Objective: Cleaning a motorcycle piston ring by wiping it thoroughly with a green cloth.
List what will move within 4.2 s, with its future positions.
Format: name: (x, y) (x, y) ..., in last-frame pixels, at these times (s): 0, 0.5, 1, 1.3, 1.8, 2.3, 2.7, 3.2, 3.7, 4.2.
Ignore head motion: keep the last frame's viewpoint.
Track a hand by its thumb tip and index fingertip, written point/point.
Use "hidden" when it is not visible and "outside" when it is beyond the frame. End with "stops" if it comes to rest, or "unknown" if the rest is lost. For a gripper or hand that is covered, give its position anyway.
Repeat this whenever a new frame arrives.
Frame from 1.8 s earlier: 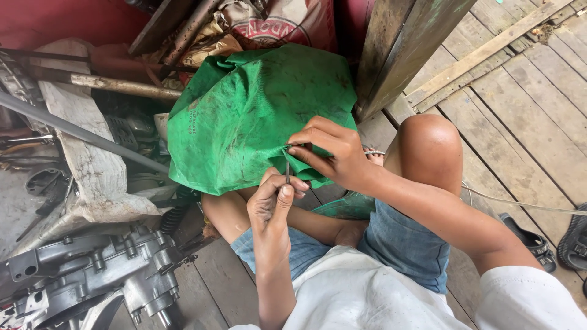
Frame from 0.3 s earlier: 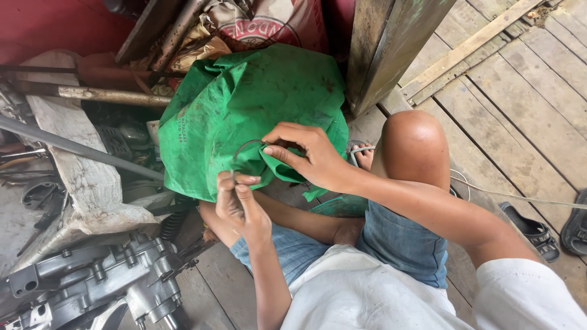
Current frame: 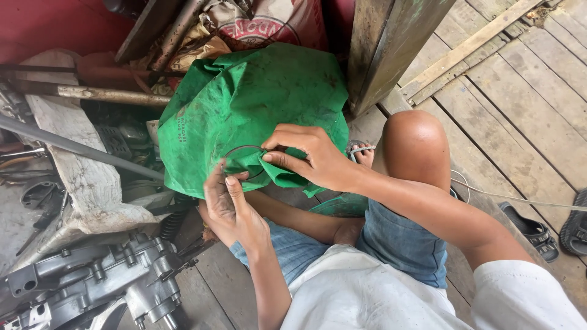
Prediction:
metal piston ring: (244, 165) (252, 167) (256, 184) (252, 181) (249, 181) (252, 181) (269, 189) (249, 193) (243, 166) (246, 169)
left hand: (228, 176)/(228, 162) (245, 179)/(232, 162) (256, 180)/(263, 184) (236, 188)/(246, 193) (224, 201)/(236, 199) (221, 189)/(230, 192) (269, 184)/(271, 186) (230, 186)/(241, 192) (245, 179)/(211, 170) (248, 177)/(231, 174)
right hand: (266, 153)/(264, 157) (274, 148)/(270, 152) (264, 168)/(269, 173) (257, 167)/(266, 172) (261, 168)/(258, 170) (268, 178)/(270, 182) (274, 184)/(276, 191) (260, 194)/(263, 197) (266, 159)/(265, 163) (265, 164)/(266, 168)

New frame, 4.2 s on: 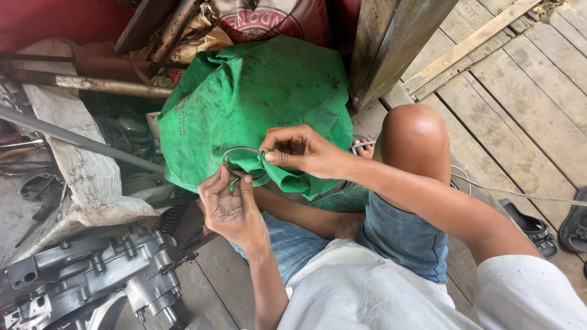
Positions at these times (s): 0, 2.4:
metal piston ring: (245, 165) (246, 279)
left hand: (247, 174)/(229, 170) (233, 297)/(225, 276)

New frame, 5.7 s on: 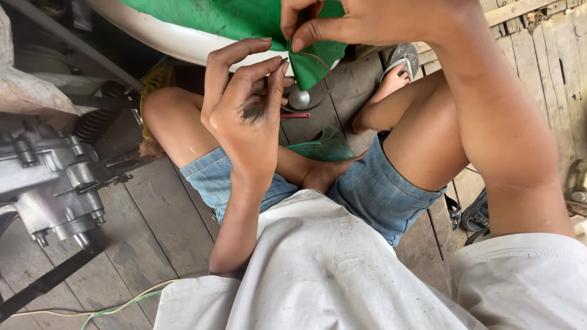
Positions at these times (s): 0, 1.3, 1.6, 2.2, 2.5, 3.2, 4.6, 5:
green cloth: (243, 18) outside outside outside outside (254, 5) (262, 10) (261, 10)
metal piston ring: (305, 81) (341, 86) (341, 88) (329, 107) (318, 109) (320, 139) (323, 127) (323, 127)
left hand: (286, 67)/(281, 64) (306, 69)/(313, 61) (305, 75)/(312, 66) (289, 77)/(294, 78) (281, 84)/(284, 84) (307, 134)/(305, 135) (294, 121)/(294, 119) (294, 121)/(293, 118)
right hand: (296, 41)/(295, 41) (322, 54)/(316, 58) (320, 61)/(320, 64) (300, 93)/(308, 83) (283, 96)/(295, 89) (308, 66)/(315, 61) (307, 94)/(321, 82) (308, 96)/(321, 83)

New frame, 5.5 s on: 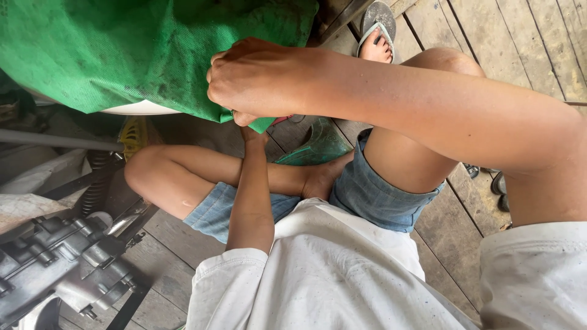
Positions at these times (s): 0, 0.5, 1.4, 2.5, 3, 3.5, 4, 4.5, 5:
green cloth: (151, 53) (149, 45) (120, 45) (131, 59) (105, 57) (121, 18) outside outside outside
metal piston ring: hidden hidden (239, 151) (222, 165) (220, 143) (217, 128) (223, 131) (205, 138) (200, 129)
left hand: (268, 116)/(267, 112) (265, 116)/(264, 110) (221, 171)/(214, 163) (250, 195)/(219, 201) (245, 171)/(218, 175) (246, 154)/(225, 157) (241, 149)/(231, 152) (212, 162)/(201, 169) (198, 150)/(189, 153)
right hand: (248, 118)/(259, 99) (250, 109)/(260, 90) (217, 77)/(212, 69) (257, 47)/(238, 47) (229, 75)/(224, 68) (209, 96)/(209, 88) (208, 119)/(201, 108) (203, 77)/(201, 68) (217, 110)/(216, 102)

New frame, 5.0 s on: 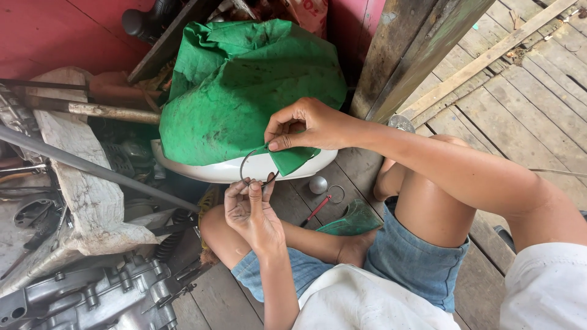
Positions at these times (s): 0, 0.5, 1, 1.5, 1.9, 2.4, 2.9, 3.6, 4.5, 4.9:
metal piston ring: (259, 165) (253, 158) (251, 159) (243, 167) (241, 166) (240, 153) (248, 148) (242, 141) (253, 159) (237, 156)
left hand: (254, 182)/(248, 183) (247, 168)/(242, 156) (240, 167)/(241, 155) (229, 162)/(226, 150) (217, 160)/(214, 146) (219, 150)/(215, 135) (232, 134)/(237, 122) (226, 124)/(222, 120) (243, 163)/(245, 151) (221, 158)/(226, 154)
right hand: (271, 150)/(271, 147) (262, 144)/(272, 146) (261, 148)/(270, 150) (258, 148)/(261, 150) (262, 161)/(259, 163) (259, 137)/(260, 135) (263, 132)/(261, 133) (261, 128)/(260, 130) (249, 140)/(262, 141) (236, 141)/(249, 142)

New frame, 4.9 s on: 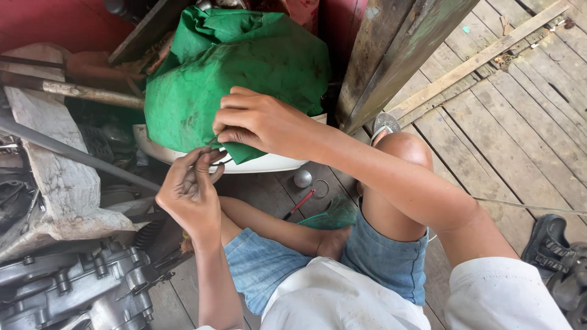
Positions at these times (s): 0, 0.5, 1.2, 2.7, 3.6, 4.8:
green cloth: (237, 78) (231, 79) (220, 86) (227, 94) (220, 95) (182, 90)
metal piston ring: (217, 151) (194, 147) (199, 125) (219, 150) (213, 149) (222, 162)
left hand: (202, 152)/(207, 148) (175, 148)/(181, 145) (189, 137)/(188, 128) (205, 150)/(211, 146) (198, 161)/(193, 148) (219, 164)/(224, 158)
right hand: (216, 136)/(230, 138) (203, 131)/(209, 131) (217, 115)/(221, 113) (223, 141)/(235, 145) (226, 141)/(227, 134) (209, 152)/(222, 154)

